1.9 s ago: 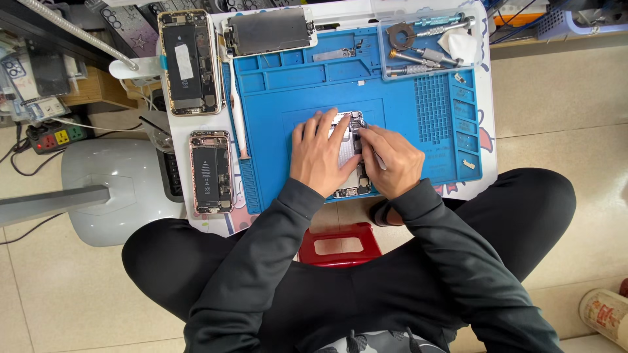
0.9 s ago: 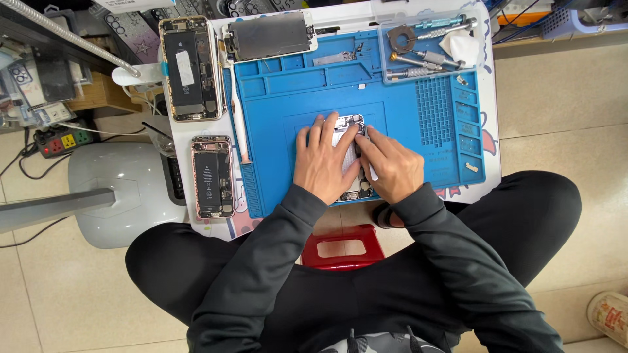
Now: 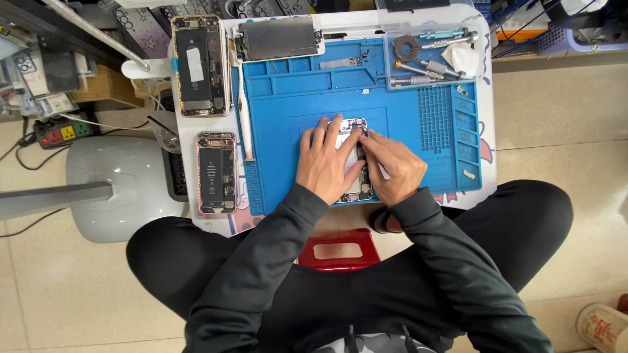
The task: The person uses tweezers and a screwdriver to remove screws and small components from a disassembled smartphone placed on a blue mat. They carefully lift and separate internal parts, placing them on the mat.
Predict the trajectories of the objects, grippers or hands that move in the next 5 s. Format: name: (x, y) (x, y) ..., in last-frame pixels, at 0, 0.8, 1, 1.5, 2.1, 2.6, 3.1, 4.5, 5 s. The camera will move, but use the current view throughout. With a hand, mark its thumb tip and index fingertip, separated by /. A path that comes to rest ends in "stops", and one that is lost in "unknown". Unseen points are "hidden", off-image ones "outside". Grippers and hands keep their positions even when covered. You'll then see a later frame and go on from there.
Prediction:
curved metal tweezers: (381, 169) (382, 169) (378, 169) (378, 168) (386, 157) (400, 142) (374, 132) (388, 145) (394, 140)
small black phone component: hidden hidden hidden hidden hidden (360, 125) (357, 124) (364, 137) (362, 131)
left hand: (363, 163)/(358, 132) (364, 163)/(359, 132) (361, 164)/(359, 131) (361, 165)/(360, 131) (362, 165)/(358, 133) (363, 165)/(356, 129) (363, 163)/(354, 127) (355, 143)/(365, 135) (356, 140)/(356, 124)
right hand: (367, 146)/(358, 138) (368, 145)/(360, 138) (366, 148)/(360, 140) (367, 148)/(360, 139) (370, 139)/(366, 135) (384, 126)/(376, 120) (362, 124)/(357, 124) (362, 142)/(367, 137) (368, 129)/(371, 127)

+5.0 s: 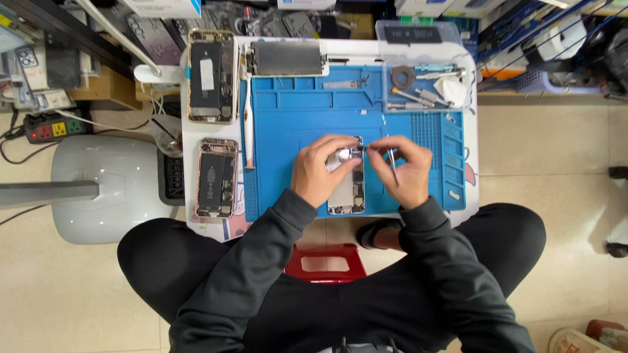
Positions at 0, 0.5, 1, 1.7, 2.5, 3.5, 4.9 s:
curved metal tweezers: (391, 159) (394, 126) (386, 130) (384, 127) (377, 120) (376, 120) (402, 126)
small black phone component: (362, 148) (370, 115) (367, 117) stops
left hand: (356, 156)/(357, 142) (349, 174)/(347, 147) stops
right hand: (368, 147)/(371, 145) (381, 114)/(381, 111) (380, 118)/(375, 117) (378, 115)/(375, 117) (365, 111)/(365, 110) (365, 113)/(365, 111) (386, 117)/(389, 116)

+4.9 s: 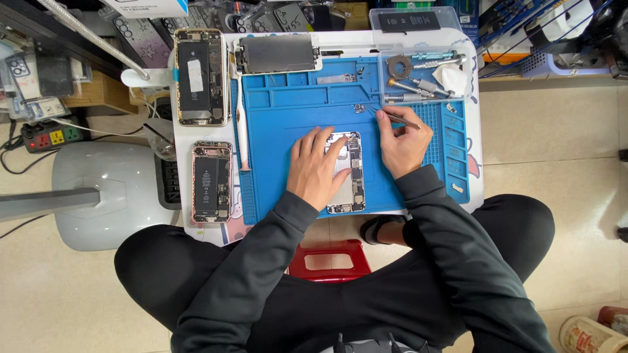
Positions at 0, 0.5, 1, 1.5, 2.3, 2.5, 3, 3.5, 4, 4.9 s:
curved metal tweezers: (397, 119) (396, 119) (397, 119) (403, 121) (395, 161) stops
left hand: (348, 169)/(344, 140) (349, 170)/(345, 141) (349, 170)/(346, 142) (349, 168)/(345, 141) (344, 192)/(335, 161) (340, 198)/(334, 171) (354, 215)/(339, 169) (352, 214)/(343, 174) (351, 215)/(343, 176) (356, 222)/(348, 176)
right hand: (381, 110)/(384, 109) (380, 109)/(382, 109) (381, 110)/(381, 109) (382, 110)/(385, 109) (447, 162)/(436, 137) (531, 190)/(485, 188) (487, 190)/(483, 195) (486, 210)/(475, 210) (466, 199)/(464, 190) (431, 147)/(433, 141)

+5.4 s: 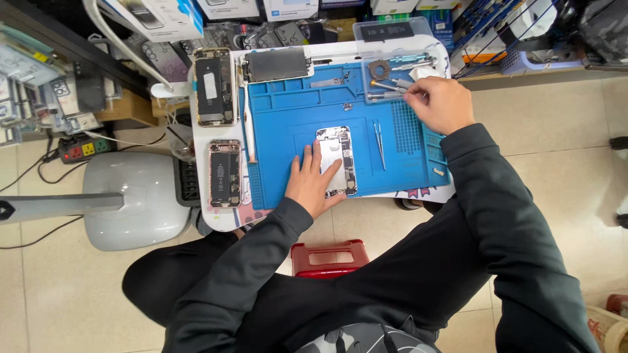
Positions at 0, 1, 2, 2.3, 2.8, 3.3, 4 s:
silver precision screwdriver: (404, 84) (404, 84) (413, 76) (383, 103) (371, 108) (357, 113) (353, 118)
left hand: (346, 197)/(338, 160) (347, 197)/(340, 158) (345, 166)/(333, 132) stops
right hand: (409, 97)/(411, 95) (407, 93)/(408, 88) (412, 78)/(418, 72) (366, 111)/(372, 104) (358, 112)/(359, 109) (343, 119)/(343, 116) (340, 124)/(340, 118)

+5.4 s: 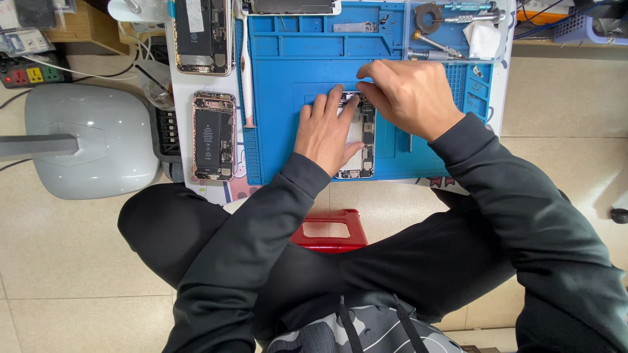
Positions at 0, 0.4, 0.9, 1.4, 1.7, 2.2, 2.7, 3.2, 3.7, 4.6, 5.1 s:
curved metal tweezers: (410, 142) (410, 142) (410, 142) (410, 142) (410, 142) (410, 142) (410, 142) (410, 142) (410, 142) (405, 120) (418, 86)
silver precision screwdriver: (369, 82) (365, 87) (371, 86) (369, 87) (370, 87) (372, 87) (387, 78) (471, 30) (460, 43) stops
right hand: (360, 81)/(367, 76) (362, 86)/(362, 81) (364, 83)/(372, 75) (375, 83)/(370, 77) (364, 84)/(371, 76) (363, 88)/(369, 78) (376, 82)/(382, 69) (469, 32)/(475, 24) (455, 42)/(455, 45) (410, 104)/(407, 98) (399, 93)/(400, 90)

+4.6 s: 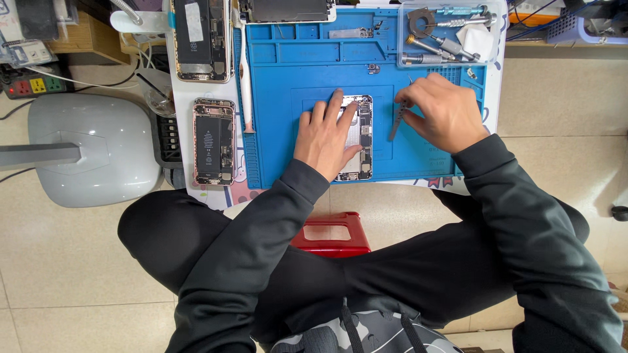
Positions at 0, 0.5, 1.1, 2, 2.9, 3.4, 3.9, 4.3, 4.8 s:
curved metal tweezers: (397, 121) (408, 88) (391, 94) (391, 95) (406, 87) (403, 82) (408, 96) (453, 75) (469, 62)
tiny metal phone bracket: hidden (361, 99) (361, 99) (361, 99) (361, 99) (361, 99) (359, 101) (363, 111) (361, 113)
left hand: (359, 147)/(354, 105) (359, 147)/(354, 106) (359, 147)/(352, 105) (358, 147)/(353, 104) (358, 148)/(354, 102) (358, 147)/(351, 103) (358, 144)/(347, 103) (357, 114)/(359, 110) (354, 109)/(359, 108)
right hand: (406, 106)/(403, 100) (395, 96)/(396, 92) (374, 98)/(374, 97) (373, 97)/(373, 95) (371, 96)/(371, 95) (374, 92)/(372, 92) (375, 97)/(373, 93) (385, 102)/(382, 103) (395, 103)/(394, 101)

